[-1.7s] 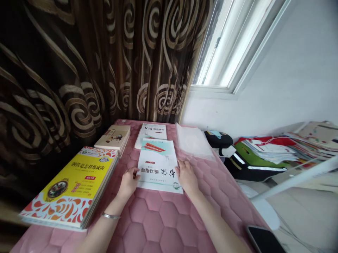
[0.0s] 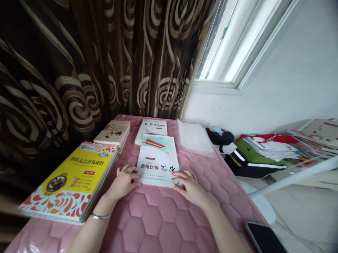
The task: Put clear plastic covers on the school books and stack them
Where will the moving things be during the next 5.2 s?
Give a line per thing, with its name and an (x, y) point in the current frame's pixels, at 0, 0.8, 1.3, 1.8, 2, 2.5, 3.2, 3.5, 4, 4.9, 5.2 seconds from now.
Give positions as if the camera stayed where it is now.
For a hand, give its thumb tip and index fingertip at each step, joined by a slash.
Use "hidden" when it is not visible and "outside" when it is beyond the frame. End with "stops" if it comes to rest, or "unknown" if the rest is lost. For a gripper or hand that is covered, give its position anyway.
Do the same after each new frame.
left hand: (138, 183)/(141, 180) (148, 186)/(152, 180) (143, 184)/(147, 179) (138, 175)/(139, 171) (137, 169)/(136, 167) (134, 165)/(136, 162) (146, 138)/(149, 138) (142, 139)/(147, 137) (150, 152)/(156, 150) (151, 177)/(153, 179) (137, 173)/(138, 176)
right hand: (175, 186)/(171, 183) (165, 188)/(166, 181) (169, 187)/(168, 181) (177, 186)/(171, 181) (175, 183)/(171, 181) (180, 176)/(176, 176) (192, 169)/(190, 164) (189, 169)/(188, 165) (186, 170)/(184, 168) (160, 178)/(159, 178) (170, 177)/(169, 179)

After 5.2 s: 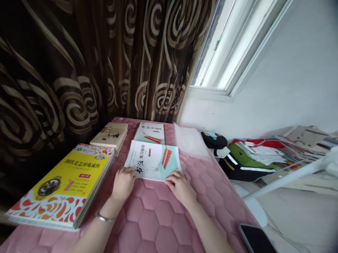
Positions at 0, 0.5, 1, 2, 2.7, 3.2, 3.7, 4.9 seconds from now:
white and teal calligraphy book: (153, 160) (153, 160) (154, 160) (154, 161) (153, 161) (154, 182) (155, 197) (156, 185)
left hand: (134, 176)/(135, 179) (125, 174)/(128, 178) (149, 179)/(152, 181) (127, 174)/(133, 177) (139, 182)/(149, 180) (136, 182)/(140, 185) (135, 179)/(141, 177) unknown
right hand: (167, 180)/(166, 182) (183, 183)/(179, 184) (158, 182)/(158, 181) (184, 183)/(180, 183) (164, 152)/(162, 148) (172, 168)/(174, 171) (171, 181)/(177, 190) (176, 175)/(174, 182)

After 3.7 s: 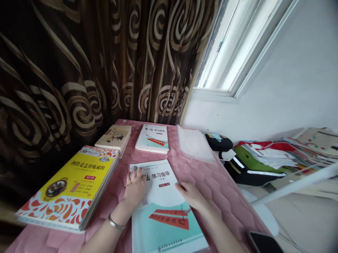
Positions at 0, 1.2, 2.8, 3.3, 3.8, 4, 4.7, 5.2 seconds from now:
white and teal calligraphy book: (160, 200) (160, 188) (105, 190) (78, 189) (82, 189) (82, 189) (72, 186) (72, 186)
right hand: (175, 184)/(182, 194) (181, 178)/(179, 185) (134, 176)/(134, 179) (103, 175)/(104, 174) (105, 177)/(108, 171) (104, 176)/(107, 171) (154, 186)/(148, 187) (177, 165)/(174, 165)

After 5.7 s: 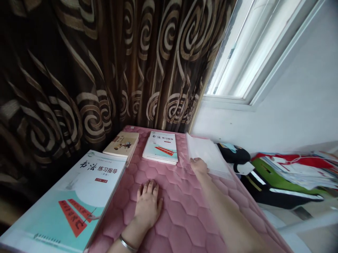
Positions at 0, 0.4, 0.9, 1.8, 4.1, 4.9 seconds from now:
clear plastic book cover: (206, 155) (209, 162) (188, 209) (179, 222) (179, 215) (178, 218)
left hand: (160, 197)/(158, 185) (159, 197)/(158, 185) (144, 180)/(145, 178) (158, 188)/(161, 196) (127, 199)/(127, 186) (180, 221)/(181, 198)
right hand: (191, 159)/(193, 160) (206, 155)/(204, 156) (171, 206)/(167, 205) (173, 218)/(163, 211) (226, 204)/(227, 191) (178, 212)/(175, 192)

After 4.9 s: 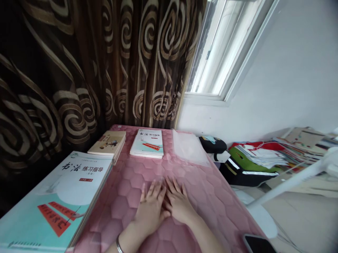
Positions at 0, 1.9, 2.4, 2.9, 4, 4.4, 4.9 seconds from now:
clear plastic book cover: (163, 205) (161, 206) (158, 213) (161, 203) (162, 202) (162, 205) (161, 206)
white and teal calligraphy book: (148, 141) (147, 153) hidden hidden (193, 201) (195, 205) (195, 206)
left hand: (164, 208)/(166, 187) (167, 213)/(166, 191) (168, 213)/(167, 195) (166, 212)/(165, 194) (173, 231)/(165, 194) (175, 235)/(165, 191) (175, 229)/(165, 191)
right hand: (163, 200)/(160, 184) (157, 157)/(157, 161) unknown

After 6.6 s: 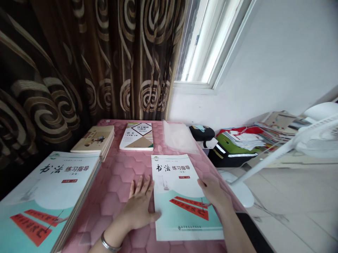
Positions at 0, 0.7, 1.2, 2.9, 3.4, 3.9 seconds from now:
clear plastic book cover: (151, 197) (151, 199) (151, 199) (149, 158) (149, 157) (141, 193)
left hand: (160, 215)/(153, 182) (158, 217)/(153, 182) (117, 182)/(113, 172) (145, 136)/(147, 133) (147, 140)/(145, 135) (141, 167)/(141, 157)

